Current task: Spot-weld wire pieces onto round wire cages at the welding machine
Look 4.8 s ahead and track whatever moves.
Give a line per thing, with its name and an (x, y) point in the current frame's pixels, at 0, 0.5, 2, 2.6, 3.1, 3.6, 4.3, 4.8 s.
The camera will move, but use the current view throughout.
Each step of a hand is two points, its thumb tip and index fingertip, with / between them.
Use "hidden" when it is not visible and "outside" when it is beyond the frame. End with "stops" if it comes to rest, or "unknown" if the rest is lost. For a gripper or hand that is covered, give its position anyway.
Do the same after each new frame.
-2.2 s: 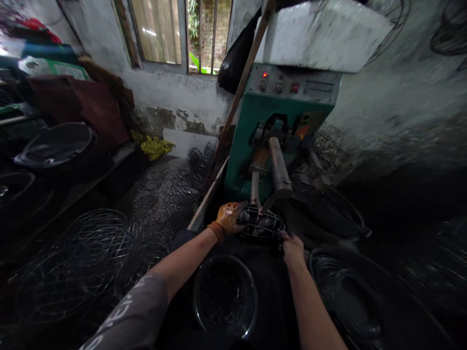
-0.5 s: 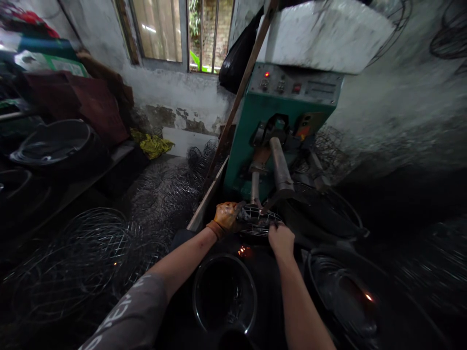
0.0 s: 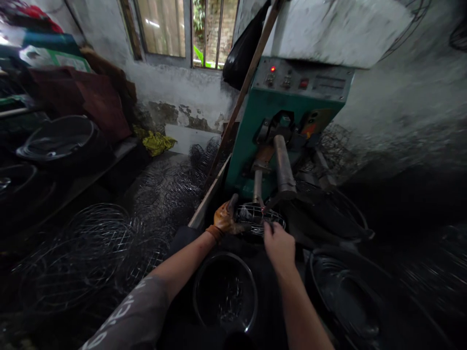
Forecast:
left hand: (245, 224)/(236, 195) (234, 226)/(229, 208) (237, 228)/(229, 201) (243, 225)/(240, 206) (253, 228)/(246, 207) (236, 227)/(228, 203) (244, 225)/(239, 207) (250, 225)/(243, 208)
right hand: (266, 224)/(267, 226) (254, 218)/(255, 220) (270, 223)/(271, 227) (269, 222)/(268, 224) (276, 224)/(275, 227) (262, 225)/(261, 226) (270, 222)/(268, 223) (275, 223)/(273, 226)

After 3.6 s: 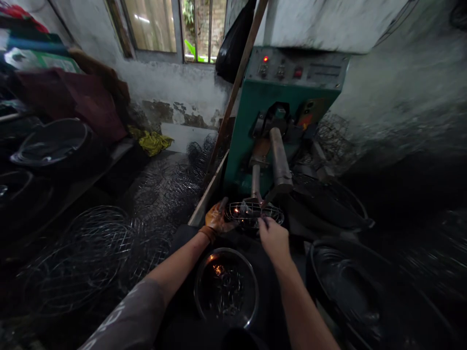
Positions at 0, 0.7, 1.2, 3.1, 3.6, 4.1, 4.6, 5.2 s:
left hand: (235, 224)/(227, 200) (244, 222)/(239, 203) (250, 221)/(242, 204) (237, 221)/(233, 202) (243, 221)/(238, 202) (245, 223)/(239, 198) (238, 224)/(223, 201) (244, 222)/(238, 201)
right hand: (261, 221)/(260, 222) (269, 217)/(268, 218) (274, 218)/(273, 221) (266, 217)/(266, 220) (272, 219)/(271, 220) (276, 220)/(275, 224) (250, 217)/(252, 218) (270, 218)/(269, 220)

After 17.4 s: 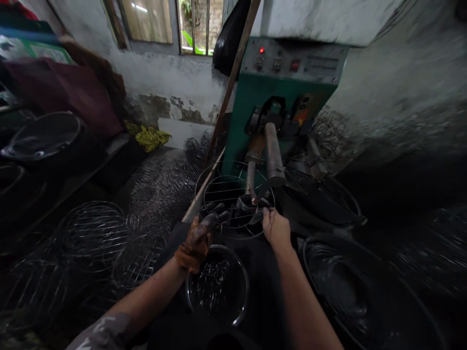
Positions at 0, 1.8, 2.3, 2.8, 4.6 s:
round wire cage: (235, 201) (235, 206) (240, 222) (232, 197) (232, 200)
right hand: (265, 209)/(263, 213) (242, 247)/(238, 249) (264, 245)/(258, 255) (260, 211)/(259, 214) (259, 216)/(256, 221)

